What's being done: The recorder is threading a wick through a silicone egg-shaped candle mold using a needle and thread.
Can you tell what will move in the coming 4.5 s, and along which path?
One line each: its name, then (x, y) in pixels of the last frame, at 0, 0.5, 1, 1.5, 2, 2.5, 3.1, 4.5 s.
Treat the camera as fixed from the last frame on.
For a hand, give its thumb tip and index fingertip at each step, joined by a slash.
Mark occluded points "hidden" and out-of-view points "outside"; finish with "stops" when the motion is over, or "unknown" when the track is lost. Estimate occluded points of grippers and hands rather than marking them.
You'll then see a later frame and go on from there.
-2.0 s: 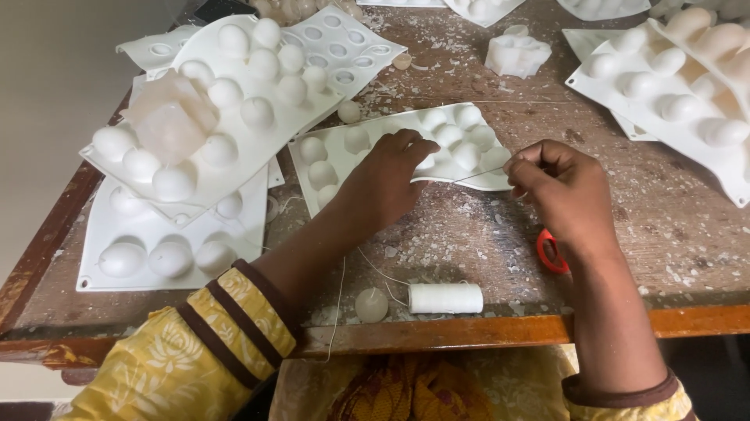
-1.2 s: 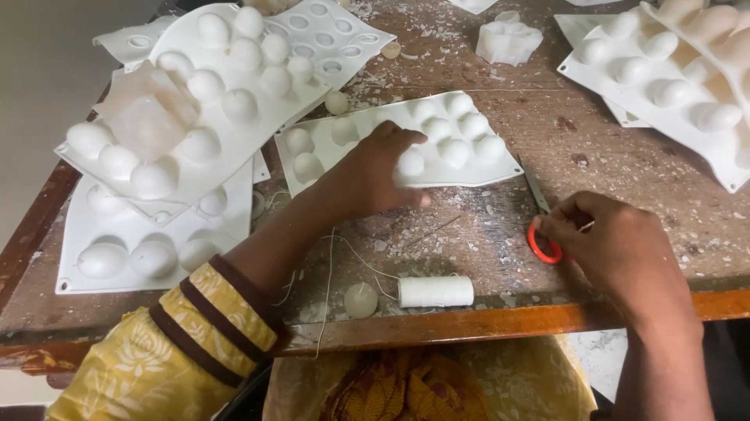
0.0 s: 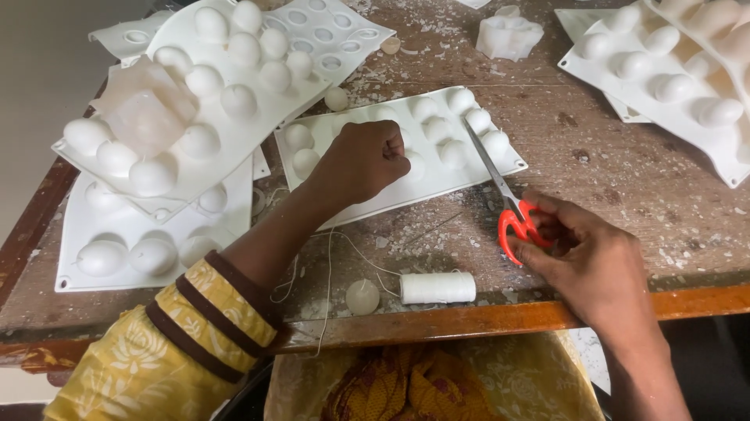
red-handled scissors: (510, 199) (479, 206) (464, 196) (458, 190) (459, 190) (457, 191) (453, 185) (542, 179)
right hand: (525, 248)/(537, 200) (504, 247)/(504, 204) (480, 226)/(490, 190) (472, 215)/(480, 178) (475, 212)/(480, 180) (469, 220)/(484, 184) (463, 218)/(486, 168) (547, 191)/(559, 186)

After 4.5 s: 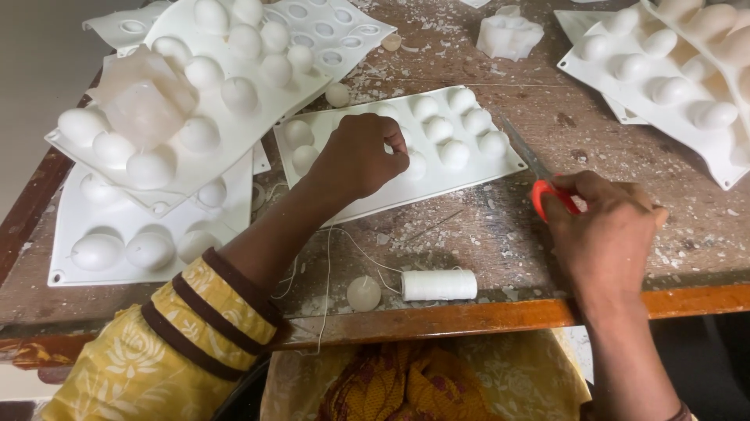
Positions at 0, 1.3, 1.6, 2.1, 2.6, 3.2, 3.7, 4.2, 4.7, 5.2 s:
red-handled scissors: (543, 178) (582, 210) stops
long metal needle: (434, 226) (455, 177) (493, 145) (478, 129) (466, 143) (450, 150) (468, 131) (450, 164) (466, 157) (463, 160)
white wick thread: (329, 230) (336, 230) (347, 234) (356, 240) (356, 239) (351, 247) stops
left hand: (401, 159)/(397, 159) (402, 152)/(397, 148) (427, 162)/(419, 163) (438, 165)/(443, 162) (445, 179)/(447, 181) (460, 190)/(454, 186) (452, 173)/(447, 172) (429, 131)/(427, 134) (441, 145)/(443, 146) (443, 151)/(452, 150)
right hand: (545, 190)/(556, 185) (492, 200)/(481, 180) (507, 182)/(496, 182) (498, 180)/(476, 170) (470, 183)/(472, 179) (465, 188)/(470, 181) (476, 175)/(475, 172) (466, 200)/(463, 179) (469, 178)/(468, 177) (475, 182)/(475, 176)

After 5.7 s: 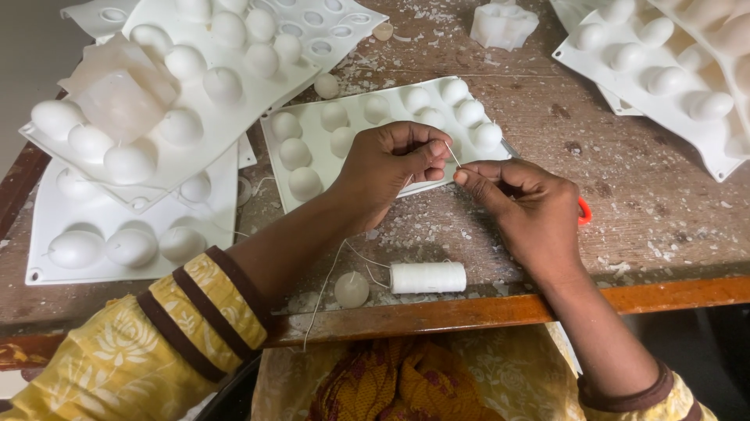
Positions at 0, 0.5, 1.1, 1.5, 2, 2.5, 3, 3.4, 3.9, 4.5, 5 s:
left hand: (438, 147)/(445, 145) (440, 148)/(446, 144) (440, 148)/(447, 145) (440, 145)/(447, 144) (439, 145)/(447, 135) (439, 148)/(447, 126) (443, 149)/(448, 127) (446, 148)/(449, 127) (435, 118)/(425, 136) (436, 153)/(438, 155) (436, 153)/(431, 160)

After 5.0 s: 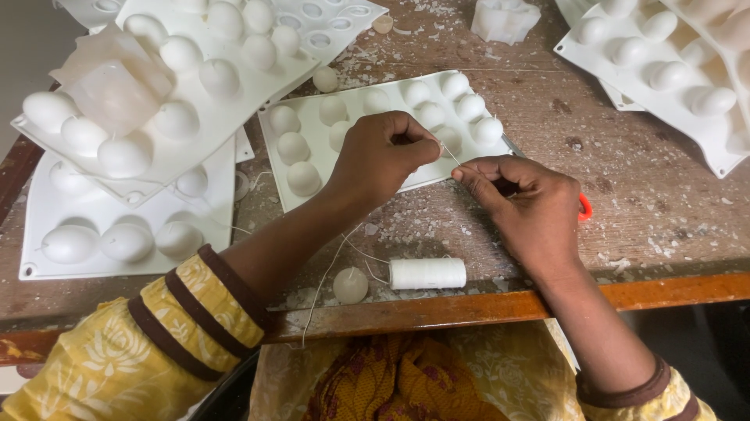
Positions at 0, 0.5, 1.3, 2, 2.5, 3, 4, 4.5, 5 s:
white silicone egg mold: (388, 138) (388, 138) (388, 138) (388, 138) (388, 138) (388, 138) (391, 144) (407, 148) (452, 149)
long metal needle: (451, 154) (452, 156) (448, 163) (464, 150) (495, 147) (465, 112) (419, 139) (402, 147) (435, 111)
white wick thread: (347, 236) (349, 235) (373, 236) (373, 233) (372, 241) (370, 244) (378, 229) (377, 239) (358, 249)
left hand: (436, 148)/(431, 154) (433, 146)/(419, 155) (439, 170)/(442, 137) (429, 139)/(418, 130) (435, 140)/(415, 136) (433, 143)/(419, 129) (341, 123)/(313, 97) (342, 139)/(350, 79) (395, 137)/(398, 85)
right hand: (466, 177)/(470, 171) (467, 175)/(472, 174) (468, 186)/(473, 176) (445, 184)/(450, 173) (453, 150)/(446, 142) (456, 129)/(446, 131) (426, 171)/(420, 164) (413, 183)/(407, 176) (435, 150)/(431, 141)

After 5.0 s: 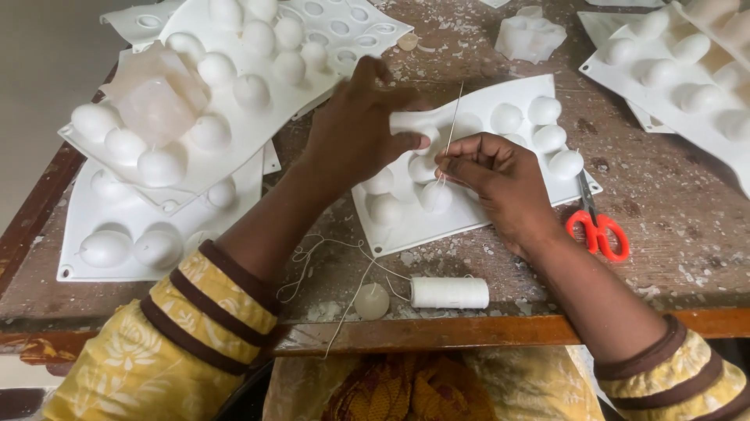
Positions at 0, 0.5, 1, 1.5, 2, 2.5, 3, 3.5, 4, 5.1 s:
white silicone egg mold: (469, 164) (476, 175) (475, 173) (467, 157) (459, 156) (459, 157) (456, 153) (457, 158) (461, 167) (469, 164)
long metal needle: (452, 126) (451, 139) (450, 134) (432, 159) (422, 174) (424, 174) (428, 156) (433, 154) (441, 154) (467, 109)
left hand: (412, 150)/(415, 101) (444, 159)/(430, 124) (424, 144)/(414, 132) (402, 114)/(400, 116) (395, 115)/(392, 112) (400, 114)/(396, 105) (411, 112)/(408, 94) (415, 121)/(406, 96) (432, 139)/(423, 112) (429, 148)/(432, 115)
right hand: (451, 164)/(447, 155) (448, 161)/(444, 155) (448, 164)/(440, 159) (441, 190)/(439, 191) (437, 205)/(436, 205) (436, 200)/(436, 201) (444, 172)/(436, 174) (450, 170)/(440, 168) (450, 161)/(451, 157) (509, 108)/(515, 113)

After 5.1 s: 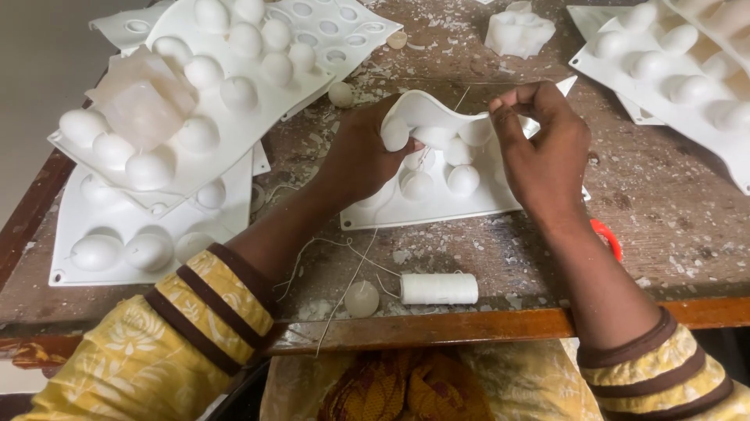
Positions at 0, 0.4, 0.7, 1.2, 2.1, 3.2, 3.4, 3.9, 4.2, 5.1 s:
red-handled scissors: (599, 234) (599, 234) (599, 234) (599, 234) (599, 234) (599, 234) (599, 234) (599, 234) (592, 228) (555, 209)
long metal needle: (457, 105) (456, 118) (460, 125) (505, 106) (537, 92) (493, 126) (485, 126) (459, 205) (465, 220) (465, 220)
white wick thread: (367, 251) (368, 250) (369, 249) (377, 250) (371, 248) (358, 239) (359, 236) (356, 238) stops
left hand: (420, 145)/(422, 113) (428, 154)/(422, 105) (438, 163)/(438, 133) (439, 156)/(430, 113) (434, 169)/(431, 126) (407, 138)/(386, 143) (406, 137)/(394, 138) (402, 132)/(392, 141) (399, 132)/(388, 140) (393, 117)/(391, 138)
right hand: (500, 104)/(506, 109) (476, 130)/(466, 134) (465, 143)/(454, 139) (504, 106)/(509, 115) (537, 92)/(533, 95) (497, 111)/(501, 120) (485, 117)/(488, 123) (466, 208)/(465, 210) (581, 233)/(598, 237) (591, 239)/(601, 209)

